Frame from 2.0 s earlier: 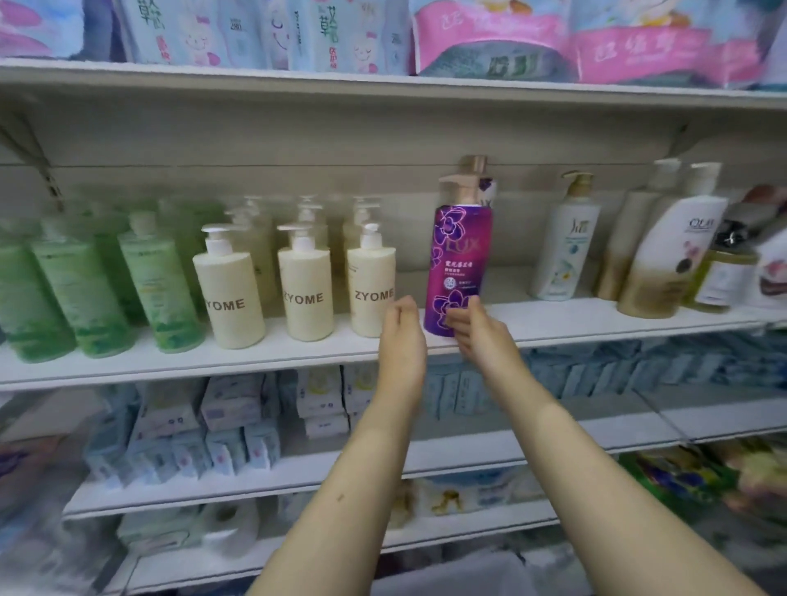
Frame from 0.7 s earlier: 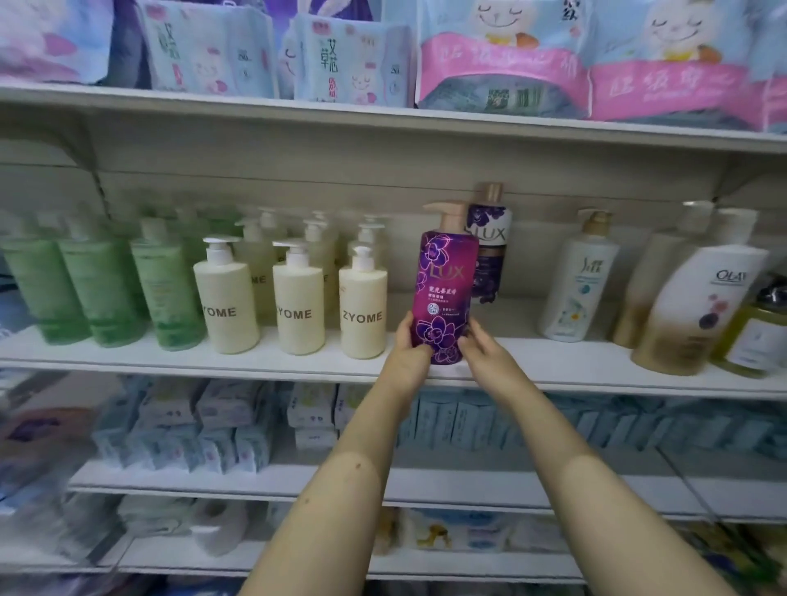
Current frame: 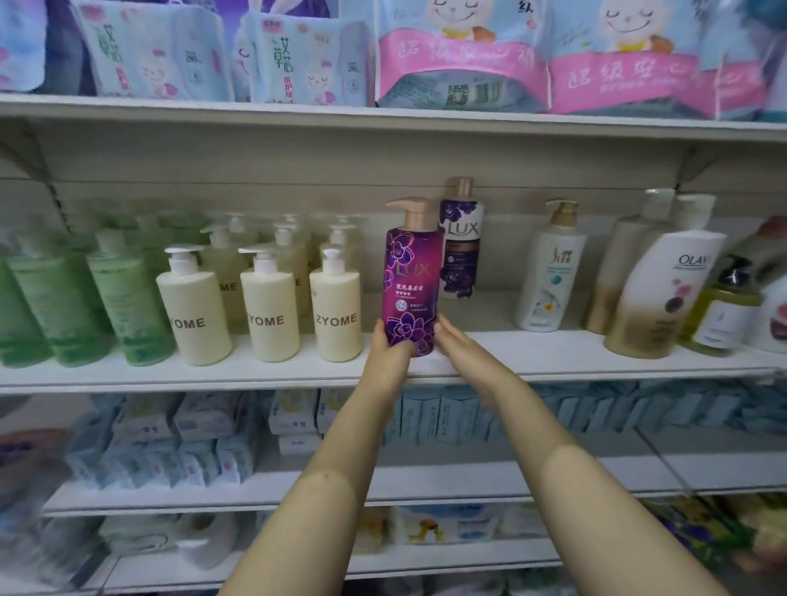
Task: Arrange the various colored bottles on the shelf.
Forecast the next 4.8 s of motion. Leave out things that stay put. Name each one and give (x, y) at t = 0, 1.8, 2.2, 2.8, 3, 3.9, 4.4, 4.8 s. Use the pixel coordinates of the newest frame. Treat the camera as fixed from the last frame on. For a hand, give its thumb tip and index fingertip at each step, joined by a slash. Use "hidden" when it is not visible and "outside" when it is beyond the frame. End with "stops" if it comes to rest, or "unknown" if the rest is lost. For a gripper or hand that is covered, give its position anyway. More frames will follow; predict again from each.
white and purple LUX bottle: (460, 246) hidden (481, 264) (492, 282) stops

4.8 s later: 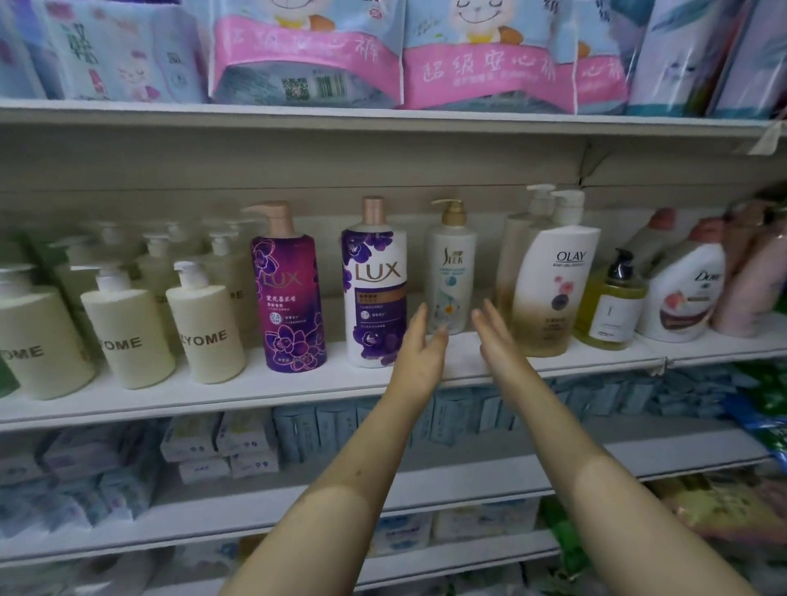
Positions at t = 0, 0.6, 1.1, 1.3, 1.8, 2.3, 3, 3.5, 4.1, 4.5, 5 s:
white SLEK bottle with gold pump: (450, 274) (449, 274) (456, 291) (460, 298) (457, 295) stops
left hand: (444, 324)/(424, 301) (442, 288)/(433, 298) (442, 332)/(433, 310) (443, 340)/(436, 323) (437, 333)/(429, 323) (434, 331)/(426, 331) (547, 305)/(517, 290) (524, 268)/(532, 271) (518, 267)/(535, 272) (516, 266)/(538, 273) (533, 261)/(532, 272)
right hand: (472, 308)/(485, 296) (471, 292)/(468, 288) (464, 329)/(473, 308) (469, 340)/(481, 314) (466, 341)/(474, 313) (468, 335)/(471, 312) (608, 291)/(612, 282) (601, 265)/(565, 275) (582, 267)/(553, 277) (578, 268)/(545, 275) (582, 265)/(544, 272)

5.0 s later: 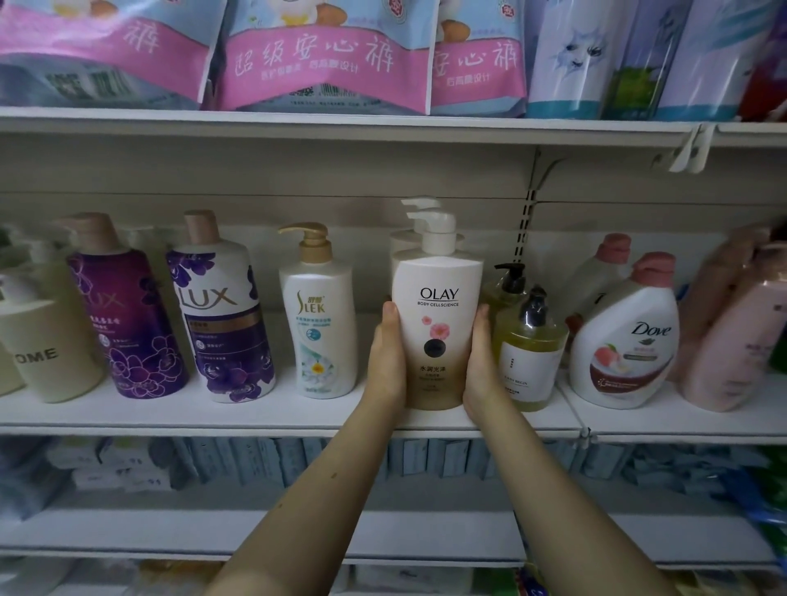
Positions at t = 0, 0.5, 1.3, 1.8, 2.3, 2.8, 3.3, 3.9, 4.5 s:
yellow bottle with black pump: (529, 356) (529, 356) (529, 356) (529, 356) (529, 356) (529, 356) (525, 357) (517, 350) (516, 345)
left hand: (397, 297)/(425, 306) (413, 352)/(409, 334) (407, 345)/(408, 333) (414, 352)/(407, 336) (406, 369)/(397, 342) (480, 374)/(475, 347) (514, 333)/(519, 325) (501, 330)/(533, 337) (494, 317)/(510, 325)
right hand: (476, 303)/(437, 307) (455, 355)/(449, 339) (448, 354)/(448, 328) (442, 366)/(447, 336) (438, 370)/(448, 347) (539, 384)/(547, 368) (561, 341)/(554, 317) (547, 335)/(523, 324) (540, 328)/(523, 326)

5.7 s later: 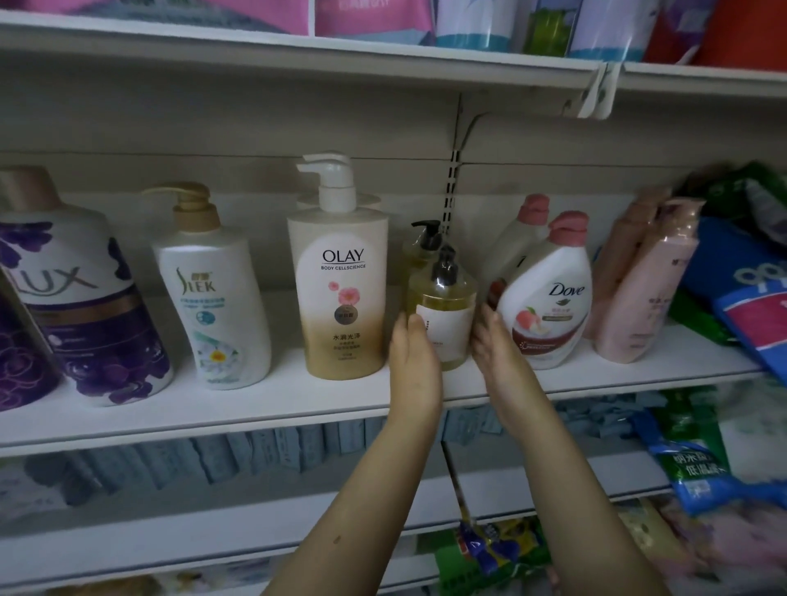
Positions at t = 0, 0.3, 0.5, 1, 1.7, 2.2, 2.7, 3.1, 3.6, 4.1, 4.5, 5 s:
left hand: (420, 313)/(435, 314) (453, 338)/(465, 329) (497, 344)/(504, 328) (530, 274)/(505, 273) (514, 275)/(510, 283) (523, 286)/(516, 296) (530, 306)/(522, 303) (533, 303)/(521, 299) (541, 322)/(530, 318) (642, 310)/(621, 288) (651, 291)/(622, 262) (629, 289)/(601, 263)
right hand: (486, 308)/(467, 293) (538, 328)/(512, 311) (605, 314)/(583, 293) (612, 278)/(581, 267) (574, 279)/(539, 280) (588, 287)/(552, 291) (563, 311)/(556, 290) (563, 310)/(553, 289) (608, 339)/(604, 324) (720, 321)/(717, 301) (699, 284)/(672, 261) (667, 282)/(639, 264)

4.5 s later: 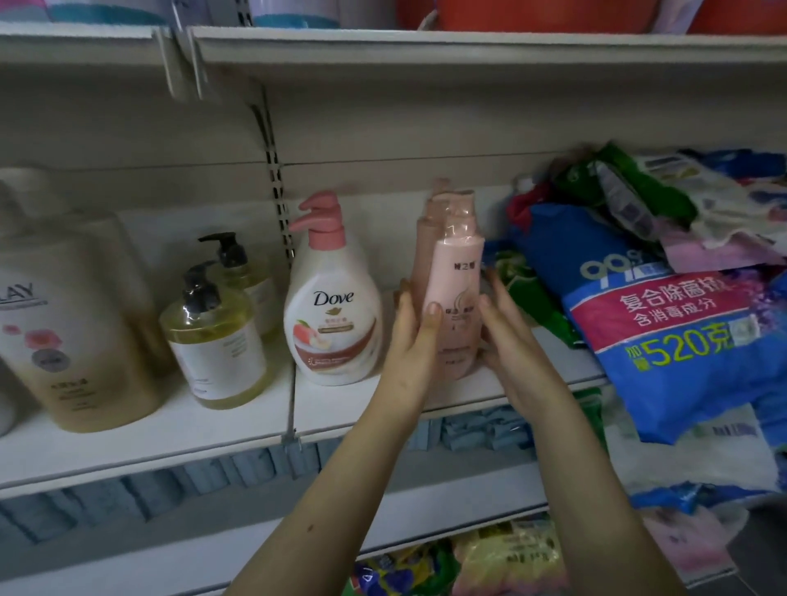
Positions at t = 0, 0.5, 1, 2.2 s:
pale pink pump bottle: (453, 295) (451, 291) (453, 291) (436, 286)
left hand: (439, 302)/(417, 268) (438, 297)/(412, 269) (445, 298)/(430, 284) (366, 381)/(370, 353)
right hand: (475, 292)/(485, 262) (457, 290)/(445, 268) (458, 297)/(451, 270) (431, 381)/(446, 339)

